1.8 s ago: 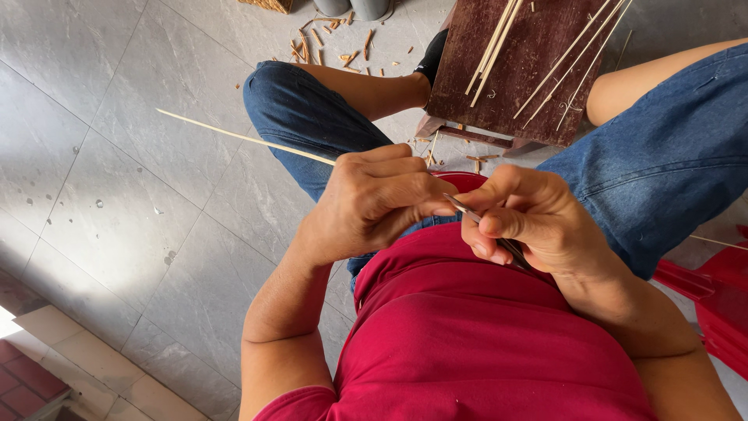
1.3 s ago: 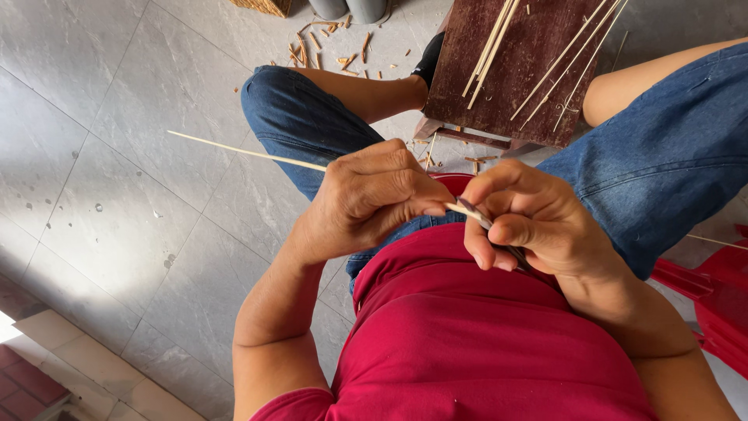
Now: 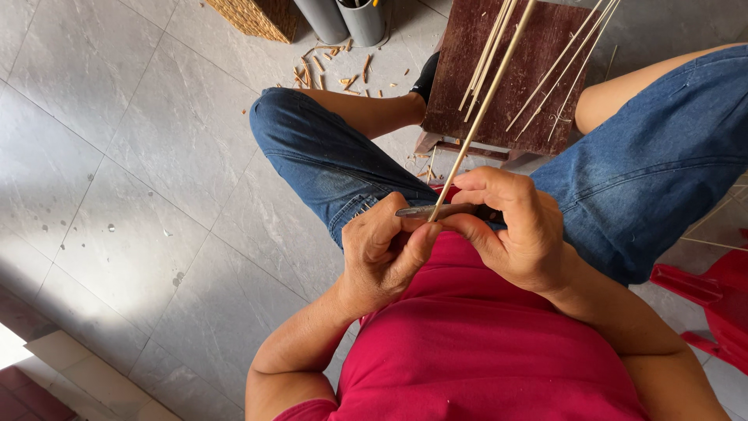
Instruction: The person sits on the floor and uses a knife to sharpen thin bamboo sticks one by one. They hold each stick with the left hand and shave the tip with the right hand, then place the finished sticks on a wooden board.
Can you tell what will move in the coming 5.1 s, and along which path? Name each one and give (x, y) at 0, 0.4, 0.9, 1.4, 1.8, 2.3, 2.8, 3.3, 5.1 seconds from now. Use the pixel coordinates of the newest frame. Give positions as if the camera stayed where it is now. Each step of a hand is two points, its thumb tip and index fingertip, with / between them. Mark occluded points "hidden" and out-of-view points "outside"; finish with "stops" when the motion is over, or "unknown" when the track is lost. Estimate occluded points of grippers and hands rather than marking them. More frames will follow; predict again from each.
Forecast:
small knife with black handle: (458, 212) (512, 146) (556, 109) (509, 139) (593, 62) (623, 74) (539, 98) (730, 99) hidden
long thin bamboo strip: (489, 96) (511, 110) (531, 108) (494, 116) (505, 141) (528, 127) (491, 133) (426, 200) hidden
left hand: (437, 224)/(427, 226) (437, 241)/(418, 254) (414, 262)/(412, 245) (467, 153)/(470, 172) (430, 221)/(428, 231) (418, 233)/(431, 231) (477, 167)/(490, 190) (426, 218)/(437, 233) (421, 65)/(421, 68)
right hand: (443, 218)/(469, 179) (498, 142)/(537, 103) (529, 108)/(565, 85) (486, 139)/(519, 106) (573, 78)/(592, 51) (594, 66)/(619, 40) (539, 90)/(568, 46) outside unknown

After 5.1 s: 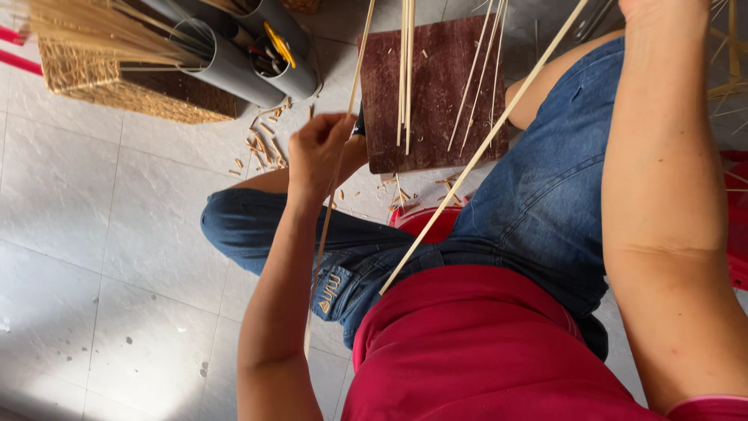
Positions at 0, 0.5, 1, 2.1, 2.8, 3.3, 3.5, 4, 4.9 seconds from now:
small knife with black handle: hidden outside (673, 2) (477, 107) (439, 253) (435, 257) (424, 264) (422, 283) (423, 282)
long thin bamboo strip: hidden (571, 105) (576, 102) outside (303, 248) (265, 253) (259, 252) (286, 223) (310, 214)
thin split bamboo strip: (340, 158) (395, 74) (432, 27) (427, 85) stops
left hand: (348, 118)/(349, 117) outside outside (42, 321)/(34, 302) (357, 232)/(362, 201) (362, 249)/(357, 230) (360, 254)/(352, 234) (373, 242)/(359, 228) (371, 230)/(361, 224)

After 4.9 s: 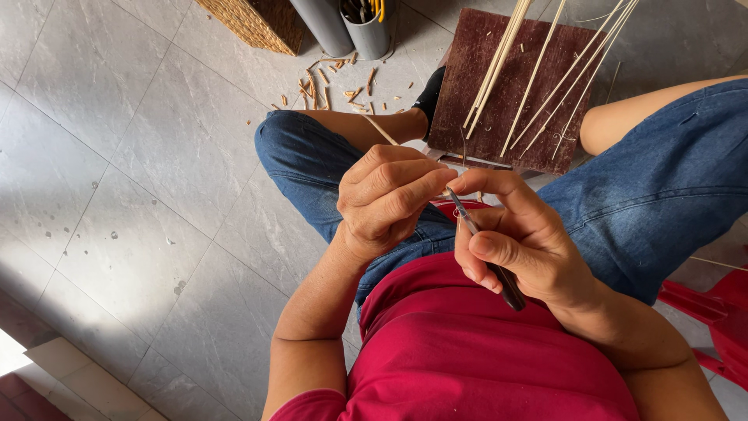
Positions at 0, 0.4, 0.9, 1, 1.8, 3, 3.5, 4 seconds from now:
small knife with black handle: (484, 247) (487, 244) (499, 224) (493, 225) (443, 218) (522, 170) (547, 144) (563, 143)
long thin bamboo strip: (397, 146) (394, 149) (407, 157) (405, 159) (480, 110) (506, 154) (502, 159) (509, 161)
left hand: (446, 184)/(448, 171) (446, 183)/(451, 173) (448, 180)/(454, 154) (444, 181)/(452, 160) (404, 232)/(410, 254) (474, 185)/(486, 211) (437, 230)/(444, 253) (431, 226)/(452, 235)
right hand: (483, 238)/(455, 188) (487, 229)/(457, 185) (495, 212)/(480, 174) (492, 212)/(475, 174) (423, 231)/(426, 195) (490, 177)/(520, 125) (520, 148)/(578, 84) (532, 144)/(607, 81)

